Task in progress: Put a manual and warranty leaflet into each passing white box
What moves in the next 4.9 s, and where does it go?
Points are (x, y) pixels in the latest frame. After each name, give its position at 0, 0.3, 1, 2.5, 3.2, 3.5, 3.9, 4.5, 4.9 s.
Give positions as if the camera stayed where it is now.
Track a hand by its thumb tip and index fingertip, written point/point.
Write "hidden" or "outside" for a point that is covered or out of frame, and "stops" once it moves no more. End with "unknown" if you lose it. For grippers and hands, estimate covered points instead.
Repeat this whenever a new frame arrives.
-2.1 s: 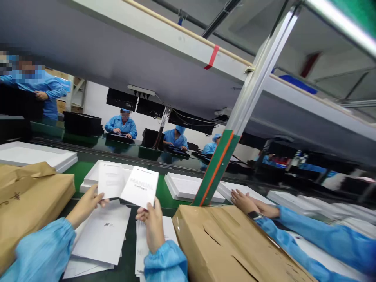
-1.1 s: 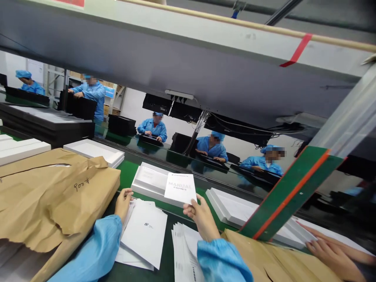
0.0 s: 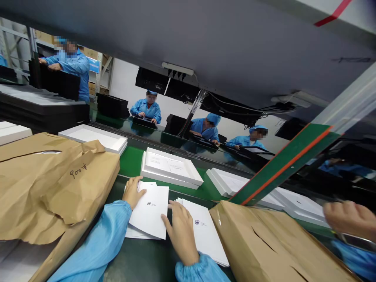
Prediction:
white manual booklet: (150, 210) (172, 196) (196, 224) (171, 189) (174, 189) (179, 193) stops
white warranty leaflet: hidden (148, 211) (154, 180) (156, 175) (157, 184) (161, 186) stops
left hand: (143, 190)/(142, 178) (146, 181)/(144, 169) (156, 187)/(154, 179) (162, 193)/(161, 185) (160, 192)/(160, 183) (162, 194)/(163, 186) (164, 198)/(164, 189) stops
right hand: (162, 216)/(163, 208) (185, 202)/(187, 200) (190, 235)/(188, 215) (186, 205)/(184, 203) (184, 204)/(179, 202) (183, 205)/(178, 204) (184, 205)/(180, 200) (184, 205)/(179, 204) (184, 206)/(179, 204)

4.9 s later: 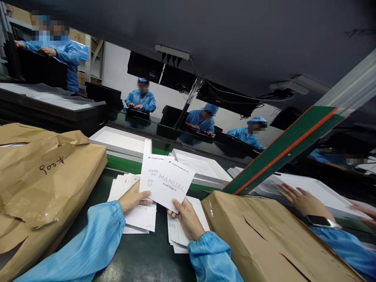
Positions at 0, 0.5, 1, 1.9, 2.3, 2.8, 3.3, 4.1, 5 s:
white manual booklet: (173, 185) (172, 185) (171, 183) (170, 181) (171, 182) (173, 180) (171, 167) (169, 153) (169, 153)
white warranty leaflet: (151, 177) (151, 177) (160, 178) (127, 143) (129, 143) (130, 140) stops
left hand: (153, 190)/(152, 180) (152, 191)/(152, 180) (154, 189)/(154, 186) (118, 140)/(117, 139) (123, 143)/(121, 141) (125, 163)/(127, 160) (123, 175)/(127, 172) (123, 175)/(127, 172) (124, 185)/(112, 173)
right hand: (174, 197)/(170, 196) (174, 197)/(170, 195) (177, 197)/(173, 194) (178, 195)/(175, 196) (178, 194)/(173, 195) (179, 188)/(180, 184) unknown

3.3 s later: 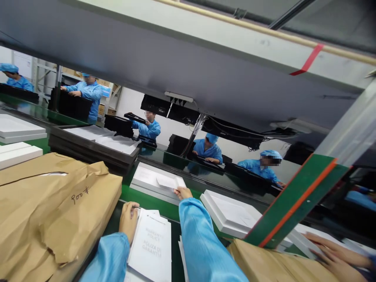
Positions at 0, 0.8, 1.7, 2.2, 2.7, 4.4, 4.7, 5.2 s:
white manual booklet: (181, 203) (178, 186) (178, 186) (178, 186) (178, 186) (178, 186) (178, 186) hidden
stack of warranty leaflets: (150, 246) (150, 246) (141, 252) (152, 279) outside (134, 246) (133, 248) outside
left hand: (136, 209)/(139, 206) (135, 210)/(139, 207) (136, 223)/(124, 206) (147, 229)/(133, 202) (148, 221)/(142, 202) (127, 224)/(122, 209) (128, 226)/(125, 210) (166, 280)/(167, 263)

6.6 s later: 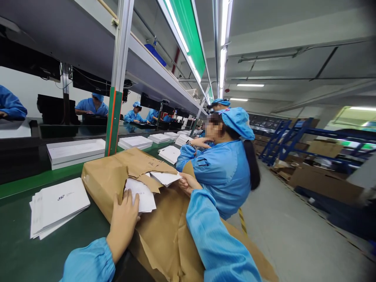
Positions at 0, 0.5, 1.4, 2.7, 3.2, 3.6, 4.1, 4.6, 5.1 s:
bundle of white manuals: (166, 178) (162, 179) (151, 197) (65, 236) (60, 204) (61, 197) (54, 194) (45, 200) (45, 200)
left hand: (137, 213)/(138, 195) (137, 202)/(138, 196) (136, 204)/(137, 200) (24, 255)/(33, 224) (39, 207)/(43, 198) (48, 208)/(35, 201) (41, 209)/(28, 197) outside outside
right hand: (179, 171)/(176, 172) (178, 182)/(180, 178) (163, 191)/(162, 189) (72, 239)/(89, 214) (72, 202)/(82, 187) (71, 196)/(78, 183) (62, 200)/(69, 188) outside outside

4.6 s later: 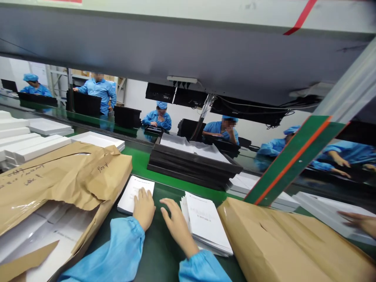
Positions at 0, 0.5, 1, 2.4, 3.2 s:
white warranty leaflet: hidden (145, 197) (148, 197) (155, 185) (151, 181)
white manual booklet: (208, 220) (208, 220) (208, 220) (200, 217) (169, 189)
left hand: (151, 205)/(149, 191) (164, 210)/(171, 201) (151, 195)/(148, 184) (149, 186)/(147, 179) (155, 190)/(152, 181)
right hand: (165, 210)/(160, 204) (168, 205)/(162, 202) (160, 199)/(162, 207) (203, 222)/(205, 234) (154, 204)/(153, 195)

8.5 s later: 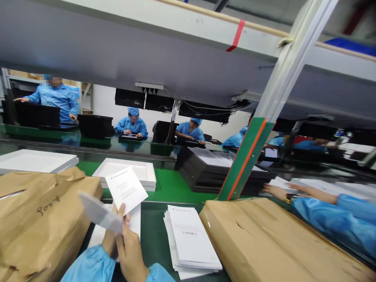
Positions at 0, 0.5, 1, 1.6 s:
white warranty leaflet: (126, 189) (124, 185) (123, 173) (124, 172)
white manual booklet: (101, 212) (153, 176) (164, 174) (158, 177)
left hand: (125, 204)/(127, 208) (132, 198)/(130, 195) (119, 167)/(120, 168) (118, 186)/(120, 183)
right hand: (116, 232)/(109, 222) (156, 200)/(151, 197) (170, 191)/(164, 190) (164, 186)/(162, 182)

